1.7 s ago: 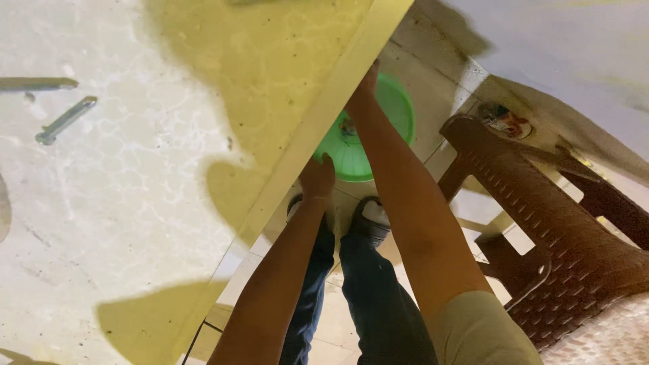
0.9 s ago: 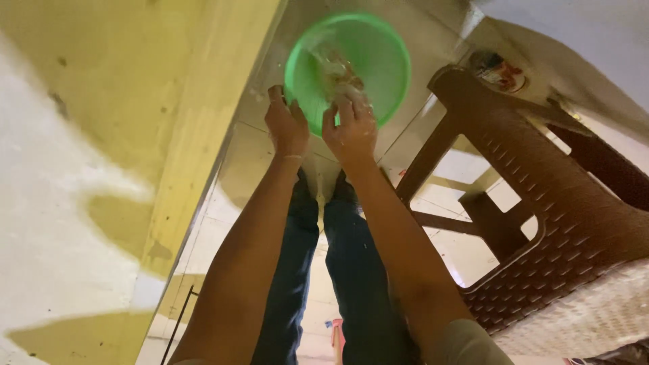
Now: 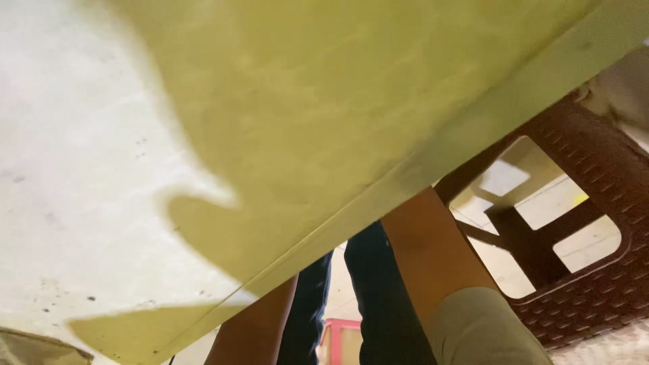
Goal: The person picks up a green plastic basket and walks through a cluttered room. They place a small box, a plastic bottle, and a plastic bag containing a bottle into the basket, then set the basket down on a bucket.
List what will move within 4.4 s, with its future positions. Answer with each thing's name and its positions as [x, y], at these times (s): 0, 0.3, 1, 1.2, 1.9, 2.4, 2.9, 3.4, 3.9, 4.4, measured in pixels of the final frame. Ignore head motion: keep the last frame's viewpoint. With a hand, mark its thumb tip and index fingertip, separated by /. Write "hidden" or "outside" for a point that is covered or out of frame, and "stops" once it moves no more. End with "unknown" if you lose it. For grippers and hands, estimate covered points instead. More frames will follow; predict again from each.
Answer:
green plastic basket: hidden hidden [367, 134] [367, 143] [445, 234] outside outside hidden hidden hidden
small crumpled plastic wrapper: hidden hidden hidden [359, 125] [397, 198] [413, 312] outside hidden hidden hidden
clear bottle with blue label: hidden hidden [353, 150] [354, 160] [429, 274] outside outside outside hidden hidden
left hand: [299, 166]/[296, 162] [281, 202]/[276, 195] [325, 170]/[312, 155] [329, 186]/[315, 171] [370, 303]/[354, 279] outside outside outside unknown
right hand: [337, 101]/[344, 83] [332, 88]/[342, 67] [341, 156]/[365, 134] [348, 187]/[372, 165] [452, 309]/[485, 281] outside unknown

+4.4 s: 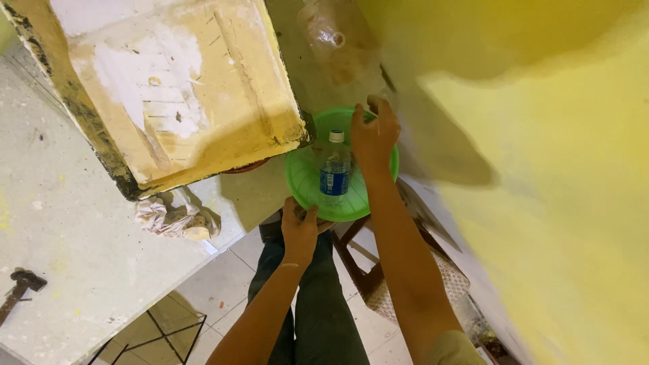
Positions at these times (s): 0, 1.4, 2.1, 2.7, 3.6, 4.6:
green plastic basket: [341, 165] [331, 179] [329, 183] [341, 177] [340, 213] [349, 245]
small crumpled plastic wrapper: [318, 152] [311, 163] hidden hidden hidden hidden
clear bottle with blue label: [335, 170] [330, 185] [333, 187] [320, 204] [320, 223] [336, 243]
large clear plastic bag: [338, 43] [338, 49] [366, 88] [343, 179] [338, 215] [347, 248]
left hand: [317, 206]/[308, 193] [309, 219]/[297, 202] [313, 216]/[303, 200] [310, 219]/[304, 203] [303, 251]/[301, 234] [302, 280]/[303, 264]
right hand: [359, 105]/[370, 99] [323, 91]/[363, 52] [342, 147]/[385, 126] [328, 221]/[359, 211] [353, 258]/[367, 248] [368, 312]/[376, 306]

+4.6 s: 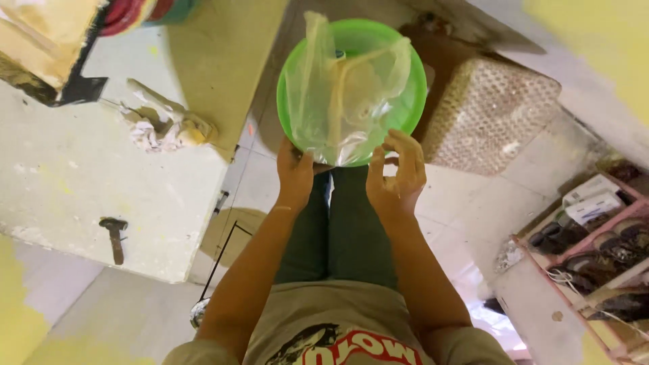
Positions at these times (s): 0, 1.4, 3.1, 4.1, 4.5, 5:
green plastic basket: [352, 93] [367, 87] [363, 34] [366, 37] [357, 46] [361, 53]
large clear plastic bag: [343, 93] [368, 87] [364, 35] [367, 35] [356, 44] [361, 50]
brown bottle with yellow cap: hidden [454, 18] hidden [436, 36] [438, 26] [428, 29]
left hand: [311, 151]/[307, 134] [327, 114]/[326, 99] [334, 41]/[334, 38] [336, 36]/[341, 31] [328, 49]/[332, 48] [332, 50]/[335, 47]
right hand: [380, 152]/[386, 141] [414, 125]/[420, 119] [412, 32]/[425, 27] [418, 27]/[429, 19] [418, 18]/[432, 10] [408, 26]/[425, 11]

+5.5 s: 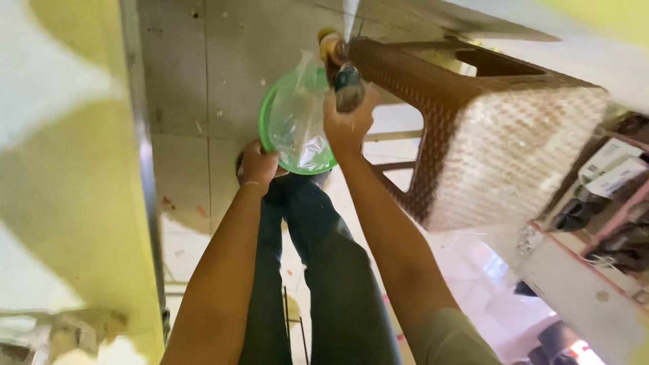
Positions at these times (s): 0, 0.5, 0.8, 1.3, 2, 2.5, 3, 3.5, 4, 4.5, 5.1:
green plastic basket: [304, 120] [336, 162] [348, 213] [370, 284] outside outside outside outside outside outside outside
large clear plastic bag: [302, 120] [314, 156] [319, 204] [335, 277] outside outside outside outside outside outside outside
brown bottle with yellow cap: [341, 71] [353, 208] [380, 278] outside outside outside outside outside outside outside outside
left hand: [277, 150]/[277, 141] [292, 216]/[293, 201] [293, 272]/[297, 250] [292, 364]/[294, 325] outside outside outside outside outside outside outside
right hand: [331, 92]/[358, 81] [334, 241]/[379, 229] [357, 322]/[417, 291] outside outside outside outside outside outside outside outside

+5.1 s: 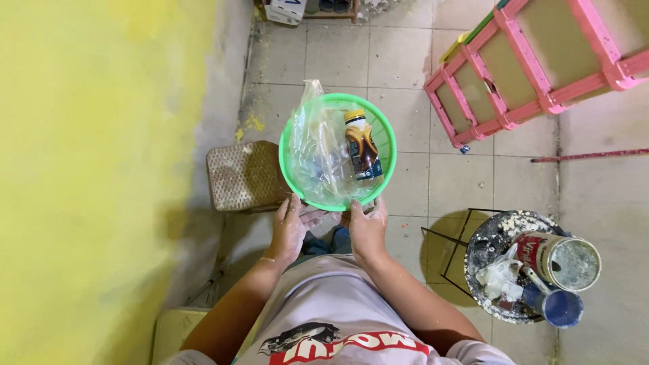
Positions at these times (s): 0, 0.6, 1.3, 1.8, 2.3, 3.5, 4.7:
green plastic basket: [338, 152] [372, 138] [400, 121] [393, 94] [407, 71] outside outside
clear bottle with blue label: [322, 162] [357, 146] [381, 130] [373, 101] [388, 73] outside outside
large clear plastic bag: [320, 147] [356, 134] [383, 115] [379, 86] [394, 61] outside outside
brown bottle with yellow cap: [362, 146] [397, 134] [423, 123] [419, 98] [435, 74] outside outside
left hand: [297, 196]/[311, 195] [341, 185]/[343, 186] [365, 164]/[369, 164] [354, 136]/[359, 133] [365, 106]/[373, 105] [423, 4]/[426, 5] outside
right hand: [353, 199]/[361, 186] [386, 185]/[395, 174] [406, 174]/[416, 166] [393, 147]/[406, 143] [403, 121]/[416, 124] [460, 13]/[476, 13] outside

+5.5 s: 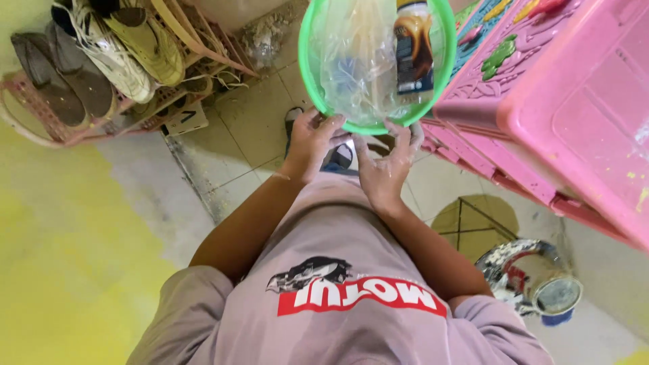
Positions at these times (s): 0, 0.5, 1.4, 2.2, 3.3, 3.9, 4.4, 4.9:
green plastic basket: [376, 49] outside outside outside outside outside outside outside
clear bottle with blue label: [347, 69] [316, 5] outside hidden hidden hidden hidden outside
large clear plastic bag: [357, 53] outside outside outside outside outside outside outside
brown bottle with yellow cap: [414, 43] outside outside outside hidden hidden hidden outside
left hand: [338, 120]/[344, 112] [299, 62]/[305, 59] outside outside outside outside outside outside
right hand: [355, 140]/[386, 123] [316, 85]/[347, 70] [354, 5]/outside outside outside outside outside outside

